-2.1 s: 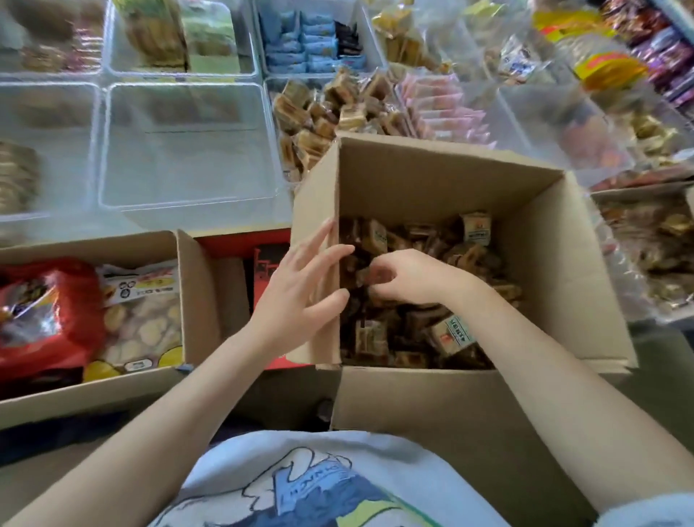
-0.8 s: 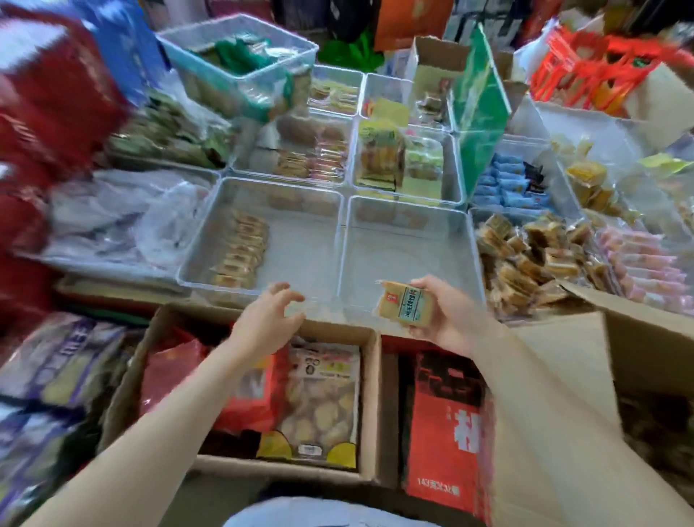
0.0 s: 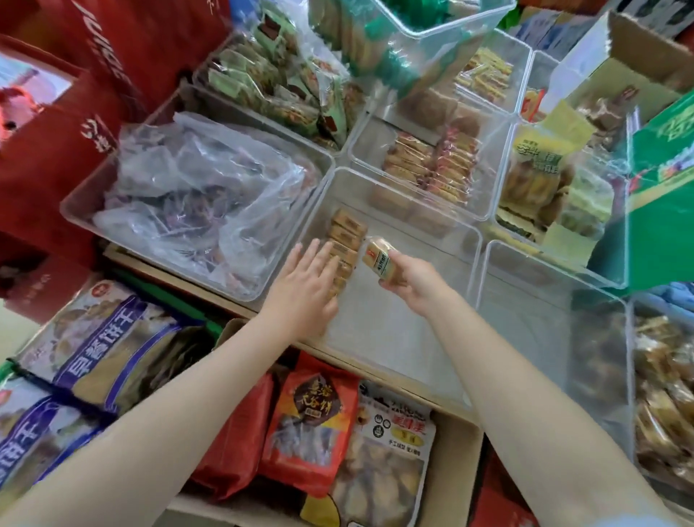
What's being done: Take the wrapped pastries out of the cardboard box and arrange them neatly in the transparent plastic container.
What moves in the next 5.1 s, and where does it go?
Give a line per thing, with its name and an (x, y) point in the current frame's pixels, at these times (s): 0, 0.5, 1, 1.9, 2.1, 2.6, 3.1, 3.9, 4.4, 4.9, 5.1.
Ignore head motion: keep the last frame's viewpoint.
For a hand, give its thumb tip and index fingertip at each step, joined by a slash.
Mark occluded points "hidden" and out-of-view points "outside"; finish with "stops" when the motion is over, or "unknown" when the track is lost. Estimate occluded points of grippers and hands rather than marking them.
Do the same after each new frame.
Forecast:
wrapped pastry with green label: (380, 259) (398, 229) (374, 223) (387, 239) (365, 284) (361, 289) (348, 334) (386, 376) stops
left hand: (338, 288)/(336, 247) (361, 250)/(362, 217) (361, 250)/(353, 224) (317, 301)/(305, 266) (338, 324)/(303, 270) (342, 330)/(303, 270) (344, 336)/(304, 267) (385, 387)/(371, 356) outside outside outside
right hand: (386, 254)/(387, 260) (402, 234)/(399, 239) (375, 223)/(378, 235) (395, 244)/(393, 247) (374, 298)/(371, 296) (359, 304)/(371, 293) (338, 331)/(346, 327) (453, 352)/(451, 361) outside outside outside

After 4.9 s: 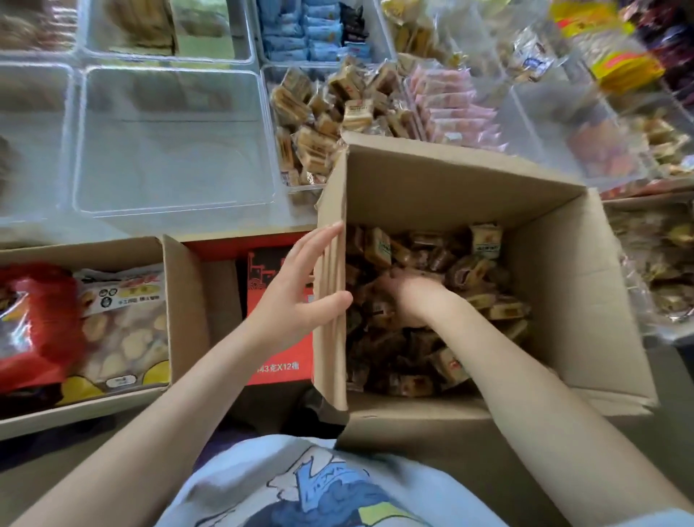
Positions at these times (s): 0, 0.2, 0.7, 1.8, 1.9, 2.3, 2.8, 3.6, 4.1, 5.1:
wrapped pastry with green label: (381, 311) (392, 268) (222, 190) (53, 227) (54, 228) outside hidden hidden hidden hidden
wrapped pastry with green label: (449, 367) (449, 367) (449, 367) (449, 367) (449, 367) (449, 367) (449, 367) (447, 328) (29, 183) outside
left hand: (346, 291)/(344, 222) (345, 288)/(345, 221) (138, 232)/(155, 227) outside outside outside (340, 313)/(353, 298) (376, 301)/(383, 255) (55, 230)/(38, 197) outside
right hand: (382, 322)/(375, 283) (382, 261)/(381, 256) (194, 157)/(202, 178) (40, 218)/(48, 220) (39, 221)/(50, 220) outside (406, 249)/(399, 252) (434, 322)/(438, 315) (70, 214)/(88, 183) outside/(11, 211)

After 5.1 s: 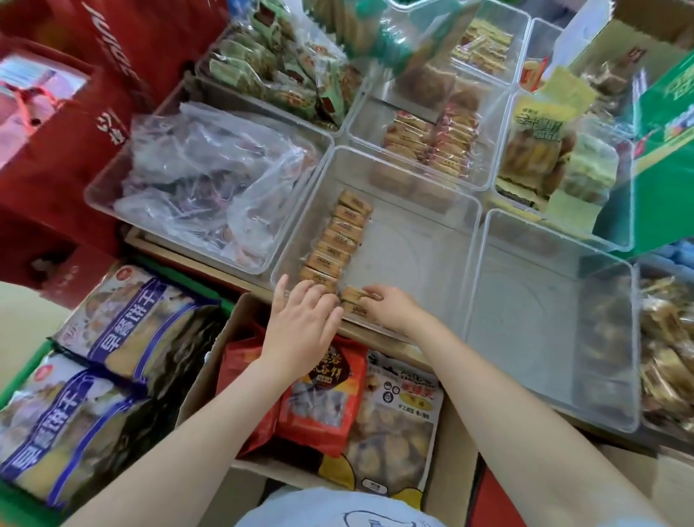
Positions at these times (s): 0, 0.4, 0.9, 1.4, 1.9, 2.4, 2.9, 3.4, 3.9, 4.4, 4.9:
wrapped brown pastry: hidden hidden hidden hidden outside outside (599, 485) (494, 340) (464, 355) (469, 360) (469, 360)
left hand: (334, 307)/(331, 308) (340, 313)/(334, 299) outside outside outside outside (614, 472)/(568, 452) (447, 386)/(449, 337) (432, 388)/(444, 339) (462, 397)/(469, 351) outside
right hand: (361, 298)/(363, 289) (373, 297)/(376, 291) outside outside outside outside (624, 481)/(602, 495) (508, 337)/(514, 351) (453, 341)/(462, 343) (536, 357)/(524, 353) outside

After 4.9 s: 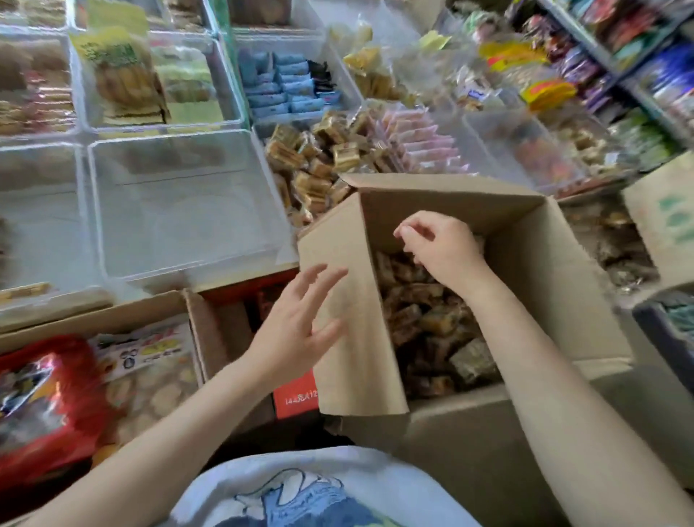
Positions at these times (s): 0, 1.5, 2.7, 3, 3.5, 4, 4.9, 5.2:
wrapped brown pastry: hidden (290, 254) (161, 262) stops
wrapped brown pastry: hidden hidden hidden hidden hidden hidden (400, 236) (276, 230)
left hand: (346, 314)/(350, 266) (263, 253)/(266, 234) (125, 308)/(114, 266) (124, 311)/(115, 265) (212, 288)/(219, 268) (385, 296)/(382, 252) (364, 268)/(358, 236) (284, 247)/(275, 205)
right hand: (405, 226)/(395, 236) (311, 247)/(299, 241) (159, 264)/(166, 260) (153, 262)/(164, 258) (231, 197)/(232, 207) (406, 267)/(404, 265) (407, 209)/(397, 206) (288, 171)/(282, 211)

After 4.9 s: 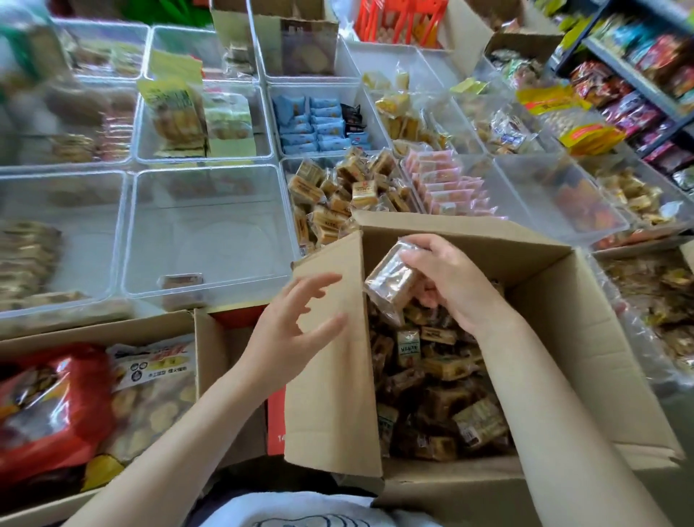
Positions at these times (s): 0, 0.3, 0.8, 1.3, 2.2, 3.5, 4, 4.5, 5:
wrapped brown pastry: (395, 278) (265, 264) (135, 256) (188, 256) stops
wrapped pastry with green label: hidden hidden hidden hidden hidden (391, 296) (373, 272) (81, 261) (38, 267)
left hand: (346, 309)/(345, 275) (266, 281)/(262, 239) (88, 238)/(119, 253) (132, 296)/(143, 284) (135, 294)/(139, 292) (378, 322)/(360, 272) (379, 297)/(377, 247) (58, 252)/(82, 258) outside
right hand: (400, 252)/(394, 247) (277, 208)/(273, 245) (139, 238)/(148, 236) (197, 257)/(196, 246) (179, 254)/(179, 255) (384, 308)/(393, 292) (380, 237)/(354, 249) (91, 261)/(90, 258) (38, 270)/(49, 258)

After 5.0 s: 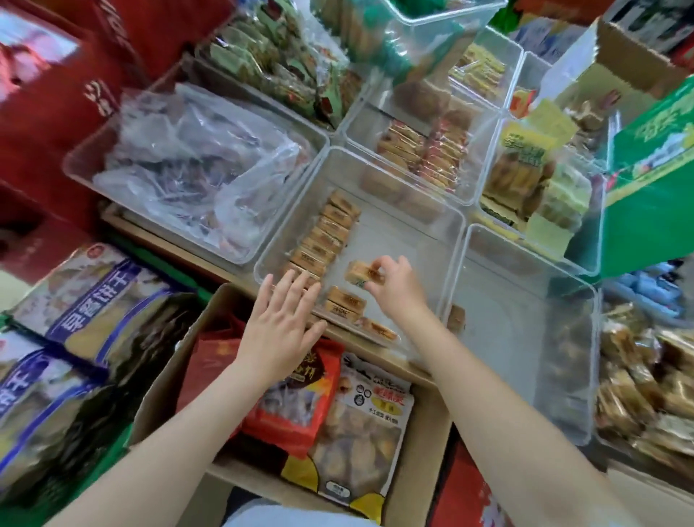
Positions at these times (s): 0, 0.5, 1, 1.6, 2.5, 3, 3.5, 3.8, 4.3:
wrapped pastry with green label: (363, 274) (341, 281) (347, 285) stops
wrapped brown pastry: hidden hidden hidden hidden outside outside (452, 308) (484, 308) (452, 313)
left hand: (321, 319)/(309, 287) (322, 320)/(310, 289) (399, 363)/(394, 344) outside outside outside (403, 313)/(397, 297) (409, 316)/(412, 305) (417, 319)/(418, 310)
right hand: (366, 280)/(373, 268) (337, 283)/(350, 273) (455, 353)/(454, 363) outside outside outside (463, 322)/(469, 309) (493, 316)/(498, 307) (443, 331)/(462, 311)

